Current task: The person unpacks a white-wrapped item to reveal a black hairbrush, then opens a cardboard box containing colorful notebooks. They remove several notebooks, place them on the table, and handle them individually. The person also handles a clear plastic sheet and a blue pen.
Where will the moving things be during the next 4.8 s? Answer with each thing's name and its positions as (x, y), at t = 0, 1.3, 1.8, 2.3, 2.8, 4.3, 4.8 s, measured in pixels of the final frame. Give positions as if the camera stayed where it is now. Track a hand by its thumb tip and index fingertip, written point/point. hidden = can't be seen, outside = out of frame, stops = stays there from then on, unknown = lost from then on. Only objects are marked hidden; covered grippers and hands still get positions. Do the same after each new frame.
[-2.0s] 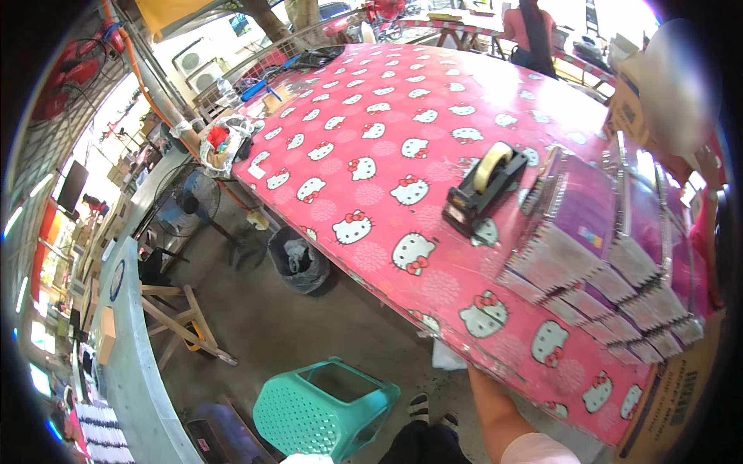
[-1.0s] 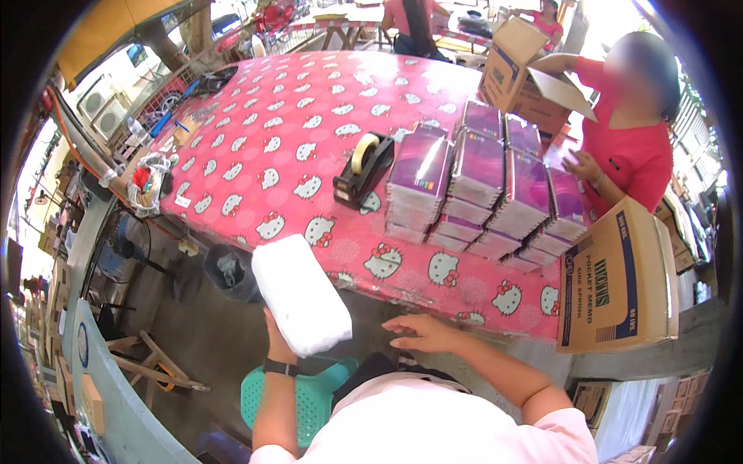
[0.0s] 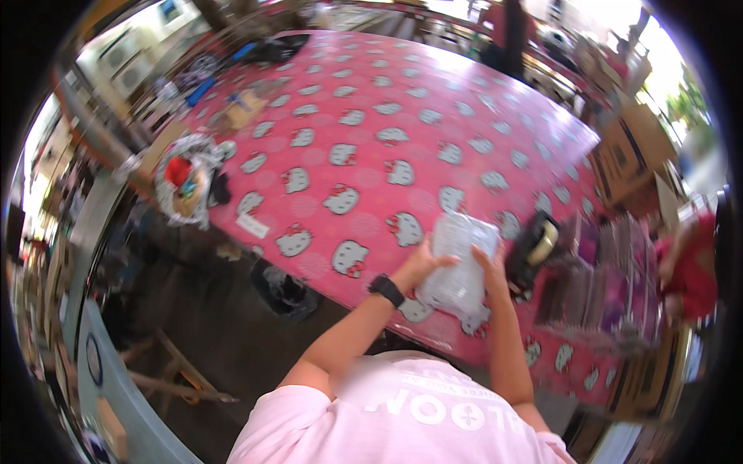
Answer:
white plastic wrapper: (460, 264) (459, 256) (459, 256) (459, 256) (458, 267) (452, 285) (451, 280)
blue-handled cutting pliers: (239, 102) (245, 104) (290, 82) (458, 254) (491, 252) (469, 311) (469, 313)
left hand: (456, 260)/(440, 235) (265, 99)/(258, 94) (275, 94)/(280, 94) (419, 260)/(426, 244) (462, 244)/(440, 214) (463, 271)/(452, 237) (457, 266)/(445, 231)
right hand: (475, 248)/(492, 234) (372, 244)/(379, 236) (373, 221)/(383, 213) (486, 270)/(477, 265) (494, 223)/(498, 227) (481, 305)/(482, 302) (482, 296)/(483, 301)

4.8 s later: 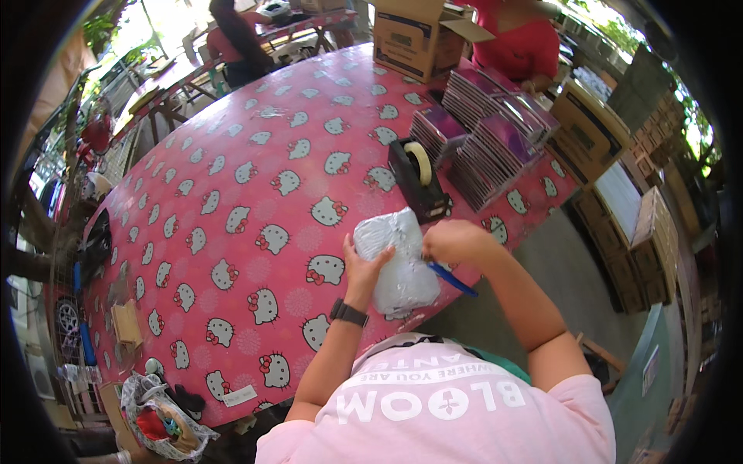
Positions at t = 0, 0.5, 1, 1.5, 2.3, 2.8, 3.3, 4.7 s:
white plastic wrapper: (396, 261) (344, 271) (342, 273) (338, 281) (345, 327) (344, 276) (342, 259) (323, 300)
bundle of black spiral coils: hidden hidden hidden (349, 265) (343, 294) (329, 282) (329, 282) (311, 283)
blue-handled cutting pliers: (447, 275) (373, 228) (378, 231) stops
left hand: (389, 249)/(350, 236) (337, 264)/(292, 256) (340, 270)/(296, 258) (339, 276)/(293, 275) (308, 293)/(297, 266) (342, 300)/(295, 265) (346, 301)/(299, 267) (311, 299)/(289, 277)
right hand: (430, 246)/(434, 247) (361, 220)/(370, 201) (349, 259)/(360, 235) (350, 253)/(352, 238) (343, 199)/(334, 200) (360, 242)/(360, 227) (338, 265)/(341, 246) (342, 267)/(345, 266)

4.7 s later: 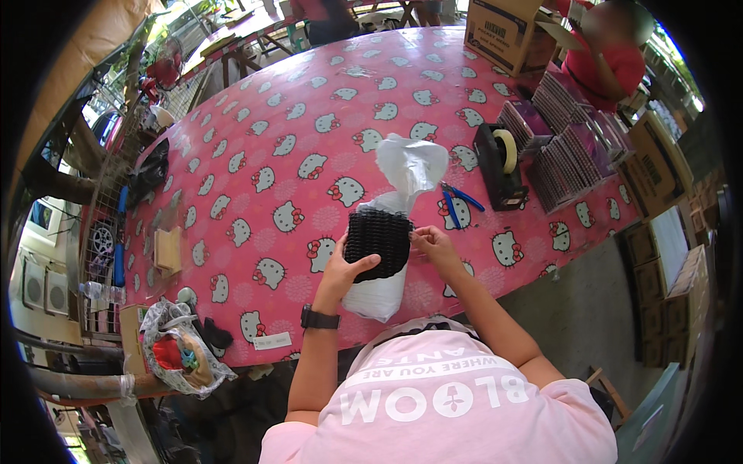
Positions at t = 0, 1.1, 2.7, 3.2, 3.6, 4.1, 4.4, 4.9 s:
white plastic wrapper: (389, 261) (354, 272) (400, 246) (409, 239) (410, 241) (405, 237) (407, 237) (416, 257)
bundle of black spiral coils: (378, 242) (349, 232) (386, 197) (397, 176) (401, 184) (399, 177) (401, 177) (396, 194)
left hand: (378, 258)/(355, 233) (336, 257)/(331, 237) (370, 219)/(370, 213) (386, 195)/(359, 192) (393, 191)/(354, 194) (392, 184)/(350, 189) (395, 180)/(352, 186) (381, 183)/(338, 189)
right hand: (412, 234)/(413, 234) (386, 237)/(390, 232) (406, 267)/(419, 234) (444, 245)/(452, 241) (423, 258)/(436, 250) (413, 257)/(412, 240) (421, 246)/(420, 238) (438, 277)/(439, 276)

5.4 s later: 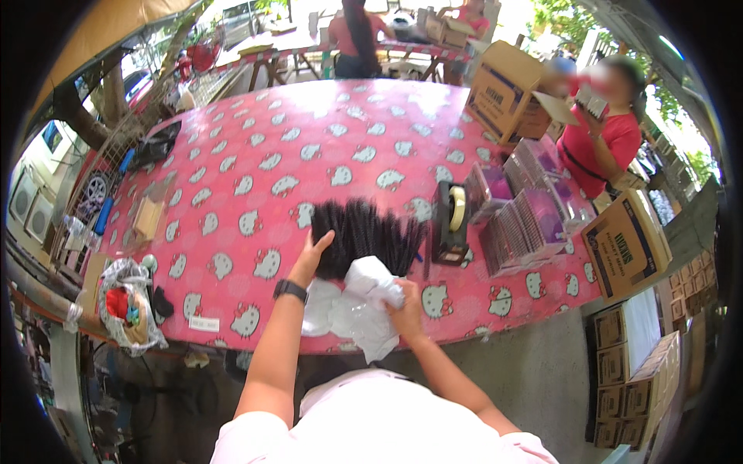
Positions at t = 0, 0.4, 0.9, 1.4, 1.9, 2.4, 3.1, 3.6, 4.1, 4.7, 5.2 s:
white plastic wrapper: (358, 304) (356, 327) (276, 323) (230, 327) (199, 355) (238, 364) hidden hidden hidden hidden hidden
bundle of black spiral coils: (362, 238) (365, 242) (365, 242) (365, 242) (365, 242) (365, 242) (365, 242) (365, 242) (364, 248) (367, 266) (375, 277)
black tape dispenser: (450, 223) (450, 223) (450, 223) (450, 223) (450, 223) (450, 223) (450, 223) (444, 197) (435, 178) stops
left hand: (330, 234)/(322, 227) (307, 257)/(285, 251) (251, 310)/(266, 302) (225, 329)/(208, 307) (186, 353)/(183, 354) (236, 372)/(238, 367) (308, 227)/(314, 226) (309, 230)/(318, 236) (307, 231)/(316, 237) (328, 257)/(339, 260) (333, 274)/(348, 278)
right hand: (382, 305)/(395, 281) (391, 348)/(394, 336) (270, 346)/(269, 327) (234, 312)/(239, 300) (219, 361)/(226, 350) (288, 361)/(290, 350) (442, 268)/(448, 264) (429, 234)/(458, 221) (415, 244)/(430, 246) (386, 260)/(405, 259) (383, 271)/(405, 267)

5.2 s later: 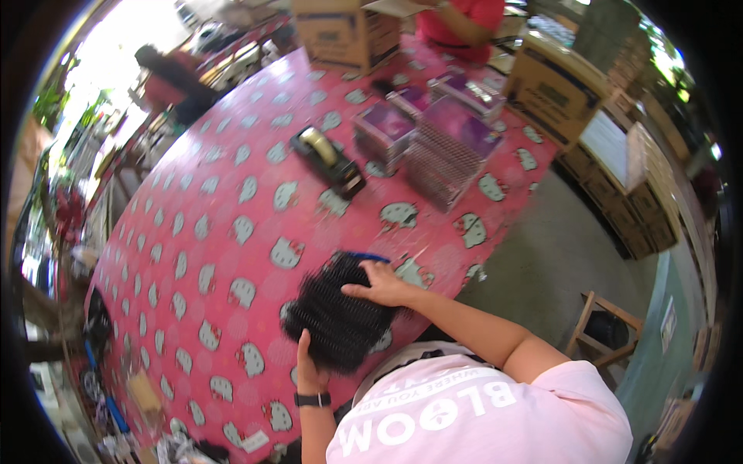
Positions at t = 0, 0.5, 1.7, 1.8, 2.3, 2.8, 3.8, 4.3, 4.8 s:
bundle of black spiral coils: (341, 313) (345, 329) (551, 128) (535, 127) (513, 135) stops
left hand: (305, 333)/(321, 319) (298, 350)/(321, 324) (530, 126)/(527, 129) (514, 130)/(494, 130) (507, 154)/(479, 143) (507, 176)/(492, 158) (511, 173)/(496, 154) (521, 224)/(513, 211) (344, 312)/(330, 313)
right hand: (345, 292)/(362, 265) (359, 312)/(340, 289) (565, 115)/(550, 105) (545, 111)/(543, 97) (529, 131)/(530, 115) (442, 97)/(442, 90) (531, 102)/(526, 85) (527, 132)/(529, 115) (422, 279)/(410, 266)

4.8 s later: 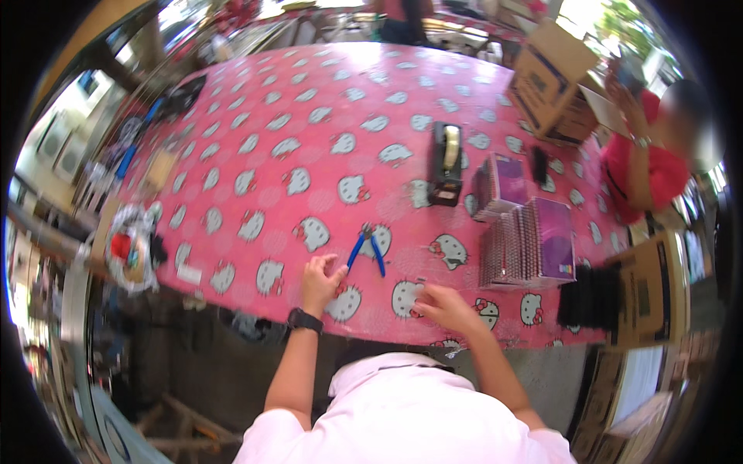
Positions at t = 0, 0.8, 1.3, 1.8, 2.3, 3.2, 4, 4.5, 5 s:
blue-handled cutting pliers: (367, 247) (616, 413) (688, 356) (690, 271) (683, 254) (678, 385) (663, 375) (672, 350) (673, 345)
left hand: (346, 266)/(337, 256) (561, 386)/(567, 374) (671, 322)/(676, 312) (666, 321)/(672, 310) (669, 321)/(672, 308) (678, 299)/(679, 287) (694, 265)/(673, 248) (687, 272)/(679, 265) (691, 272)/(681, 270)
right hand: (417, 308)/(421, 291) (607, 409)/(607, 397) (678, 365)/(679, 355) (690, 250)/(689, 254) (681, 228)/(677, 222) (675, 364)/(674, 362) (660, 368)/(656, 362) (668, 343)/(664, 339) (670, 336)/(666, 333)

